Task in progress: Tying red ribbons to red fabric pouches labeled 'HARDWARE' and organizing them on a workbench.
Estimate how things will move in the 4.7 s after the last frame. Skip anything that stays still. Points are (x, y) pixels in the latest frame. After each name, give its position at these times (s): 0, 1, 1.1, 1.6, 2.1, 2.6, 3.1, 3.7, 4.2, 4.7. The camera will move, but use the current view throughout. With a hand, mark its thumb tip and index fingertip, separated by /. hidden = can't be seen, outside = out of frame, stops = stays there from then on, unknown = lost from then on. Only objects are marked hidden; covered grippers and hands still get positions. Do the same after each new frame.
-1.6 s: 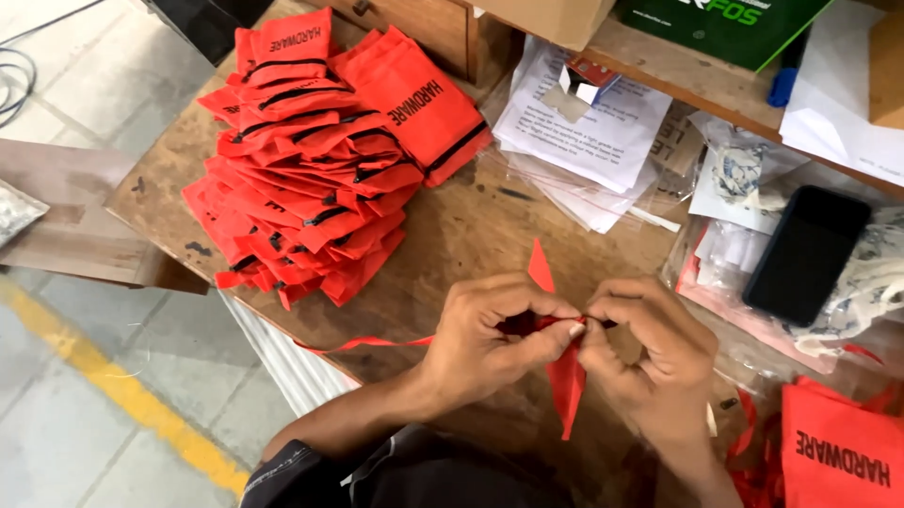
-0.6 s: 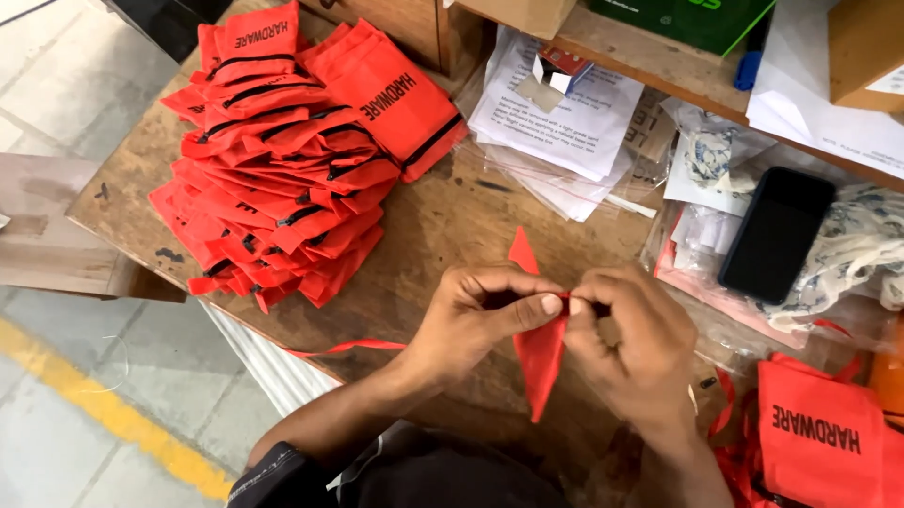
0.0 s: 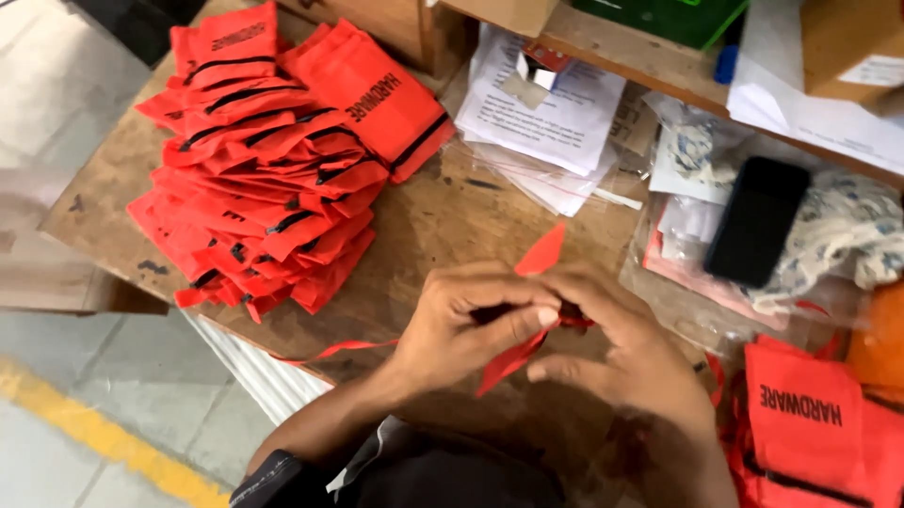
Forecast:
red HARDWARE pouch: (525, 317) (610, 191) (610, 191) (610, 191) (610, 191) (610, 191) (610, 191) (610, 191) (596, 187) (744, 236)
small knife blade with taped handle: hidden (676, 355) (680, 366) (565, 380) (564, 395) (554, 379) (598, 402) (565, 370) stops
long red ribbon: (346, 346) (547, 348) (554, 350) (581, 345) (546, 351) (551, 348) (552, 362) (371, 327) (448, 379) (422, 414)
left hand: (538, 313)/(543, 296) (506, 398)/(529, 391) (521, 409)/(540, 402) (554, 415)/(568, 397) (547, 376)/(548, 368) (560, 376)/(558, 367) (533, 362)/(528, 351) (384, 323)/(399, 287) (434, 367)/(449, 360) (423, 410)/(451, 411)
right hand: (531, 357)/(539, 300) (685, 369)/(694, 352) (690, 395)/(705, 374) (589, 411)/(594, 401) (579, 407)/(572, 399) (568, 399)/(568, 381) (629, 432)/(629, 423) (588, 333)/(613, 304) (572, 252)/(571, 227) (835, 302)/(835, 274)

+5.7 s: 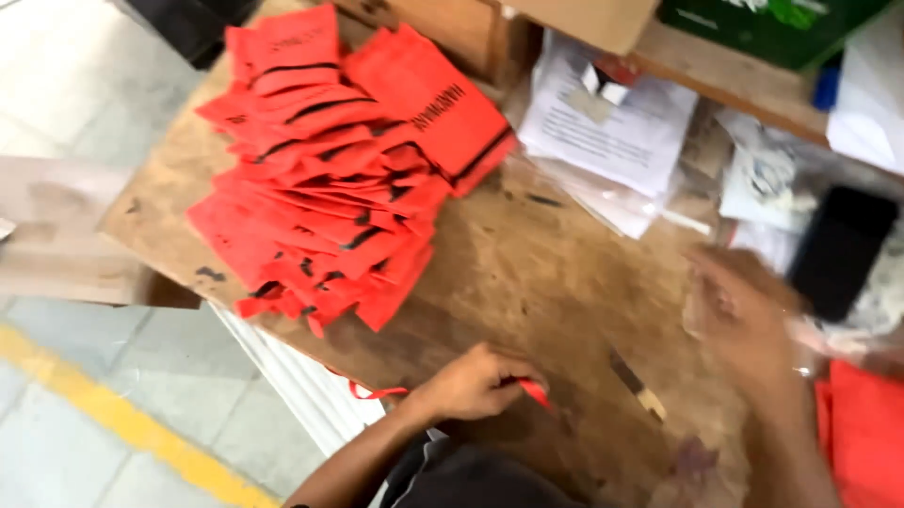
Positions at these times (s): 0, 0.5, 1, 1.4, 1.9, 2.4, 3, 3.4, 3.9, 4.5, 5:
red HARDWARE pouch: (445, 113) (438, 99) (525, 174) (533, 166) (589, 268) stops
long red ribbon: (531, 389) (517, 384) (526, 379) (527, 382) (532, 381) (607, 387) (629, 411) (602, 456) (625, 428) (626, 437) (622, 446)
left hand: (526, 391)/(542, 386) (506, 386)/(529, 377) (515, 381)/(538, 374) (512, 381)/(538, 370) (514, 380)/(545, 370) (607, 394)/(616, 402) (648, 432)/(629, 394) (639, 425)/(657, 419) (646, 411)/(643, 385) (641, 430)/(631, 426) (625, 429)/(613, 433)
right hand: (700, 297)/(695, 254) (461, 171)/(468, 146) (623, 178)/(615, 169) (546, 225)/(548, 207) (668, 349)/(684, 323) (692, 416)/(710, 396) (677, 404)/(667, 407) (640, 433)/(639, 440) (646, 424)/(641, 418) (631, 437)/(641, 419) (629, 444)/(636, 436)

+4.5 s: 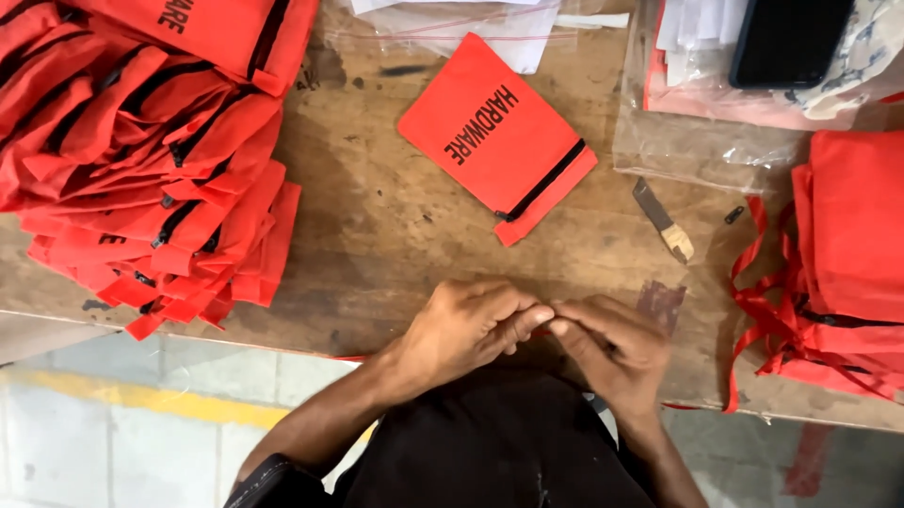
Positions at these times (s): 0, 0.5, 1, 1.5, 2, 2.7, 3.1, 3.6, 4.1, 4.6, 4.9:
red HARDWARE pouch: (496, 137) (496, 137) (496, 137) (497, 145) (545, 168) (542, 168) (535, 172) (528, 172) stops
long red ribbon: (542, 327) (546, 334) (544, 345) (515, 340) (537, 323) (511, 317) (510, 316) (515, 311) (527, 301) (526, 298) (515, 306)
left hand: (547, 321)/(539, 318) (542, 319)/(535, 325) (549, 337)/(544, 324) (516, 251)/(521, 224) (527, 281)/(536, 253) (525, 267)/(502, 211) (523, 265)/(481, 233) (536, 267)/(485, 237) (535, 273)/(524, 251) (534, 269)/(529, 256) (531, 271)/(527, 265)
right hand: (557, 321)/(563, 300) (558, 328)/(563, 318) (561, 335)/(560, 319) (565, 297)/(565, 286) (562, 241)/(551, 231) (564, 241)/(558, 228) (567, 242)/(559, 230) (569, 234)/(560, 224) (569, 234)/(560, 222) (559, 234)/(553, 222) (554, 231)/(548, 221)

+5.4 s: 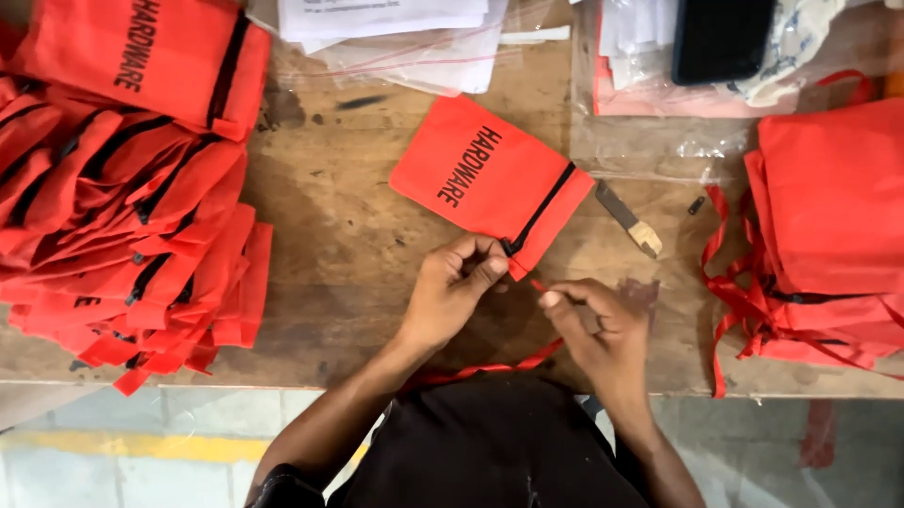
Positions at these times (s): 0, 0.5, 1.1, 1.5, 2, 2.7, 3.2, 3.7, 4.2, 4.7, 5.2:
red HARDWARE pouch: (490, 181) (492, 180) (490, 180) (487, 179) (482, 176) (482, 179) (479, 174) (471, 169) (464, 175) (431, 174) (381, 227)
long red ribbon: (501, 367) (503, 364) (495, 352) (494, 353) (489, 352) (492, 348) (489, 343) (474, 337) (488, 270) (439, 341) (273, 436)
left hand: (502, 260)/(502, 262) (503, 258)/(504, 262) (508, 262)/(507, 261) (508, 264)/(505, 258) (504, 262)/(499, 255) (509, 270)/(494, 245) (501, 269)/(500, 252) (487, 266)/(482, 258) (496, 287)/(483, 256) (452, 290)/(467, 287) (426, 319)/(431, 289)
right hand: (552, 296)/(552, 289) (540, 291)/(544, 285) (531, 288)/(560, 249) (524, 283)/(556, 245) (528, 285)/(551, 238) (531, 285)/(549, 221) (520, 279)/(517, 240) (507, 269)/(497, 238) (492, 255)/(490, 234) (494, 249)/(493, 244) (481, 313)/(447, 313)

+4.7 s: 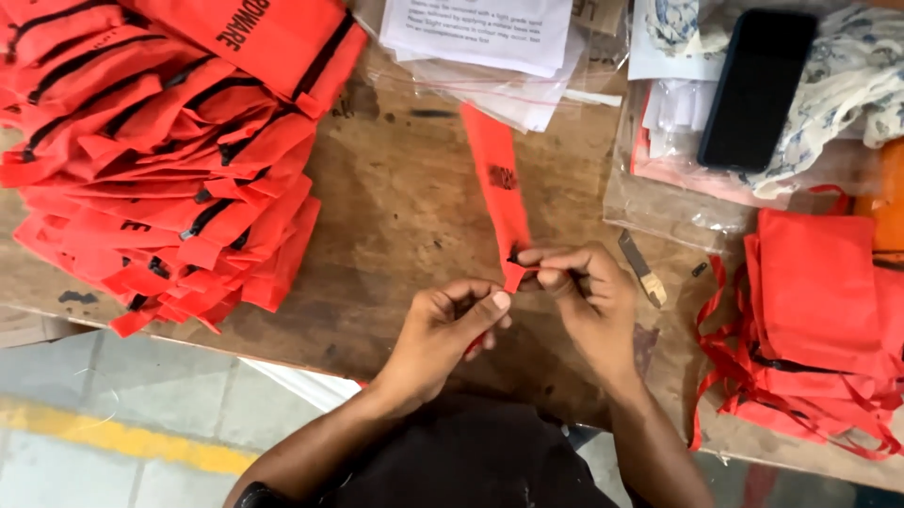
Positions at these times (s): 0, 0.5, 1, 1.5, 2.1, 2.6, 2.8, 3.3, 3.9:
red HARDWARE pouch: (500, 190) (476, 218) (502, 276) (450, 278) (512, 277) (476, 240) (478, 237) (496, 243) (536, 278)
long red ribbon: (477, 343) (332, 395) (280, 409) (314, 396) (308, 396) (505, 284) (502, 274) (509, 254) (309, 400)
left hand: (498, 298)/(508, 299) (500, 308)/(510, 282) (497, 329)/(503, 323) (485, 316)/(491, 293) (477, 295)/(486, 278) (478, 283)/(494, 271) (483, 289)/(495, 282) (452, 268)/(484, 275) (509, 308)/(508, 285)
right hand: (544, 267)/(544, 262) (540, 315)/(521, 305) (509, 309)/(501, 301) (511, 271)/(507, 276) (499, 295)/(498, 217) (508, 303)/(510, 277) (518, 291)/(514, 272) (558, 248)/(557, 232) (524, 278)/(527, 262)

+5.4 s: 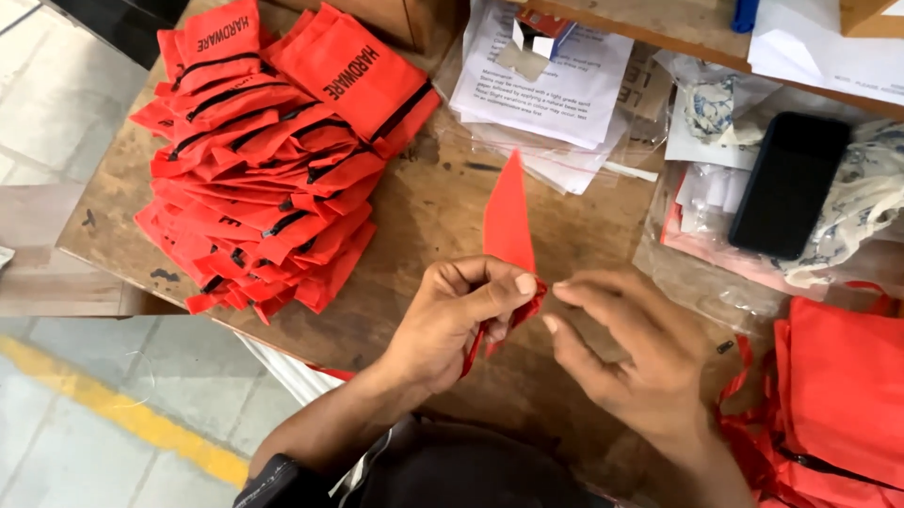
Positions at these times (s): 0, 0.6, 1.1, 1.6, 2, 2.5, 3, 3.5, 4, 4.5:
red HARDWARE pouch: (508, 237) (523, 321) (554, 250) (640, 96) (669, 236) (669, 236) (637, 264) (625, 272) stops
small knife blade with taped handle: (664, 342) (664, 342) (664, 342) (664, 342) (664, 342) (689, 384) (574, 431) (610, 421) (608, 404) (594, 391)
long red ribbon: (475, 350) (549, 330) (337, 369) (486, 269) (509, 299) (566, 367) (529, 422) (639, 383) (599, 401) (608, 400)
left hand: (519, 284)/(524, 294) (523, 292)/(527, 291) (542, 331)/(541, 312) (429, 352)/(437, 335) (474, 379)/(521, 360) (495, 460)/(544, 439) (581, 398)/(624, 411) (564, 419)/(633, 397) (601, 433)/(613, 410) (606, 409)/(608, 396)
right hand: (551, 311)/(563, 280) (571, 347)/(570, 349) (573, 319)/(562, 271) (623, 167)/(599, 140) (686, 326)/(700, 295) (686, 412)/(704, 413) (587, 465)/(584, 435) (628, 480)/(630, 442) (636, 443)/(639, 423) (629, 422)/(626, 406)

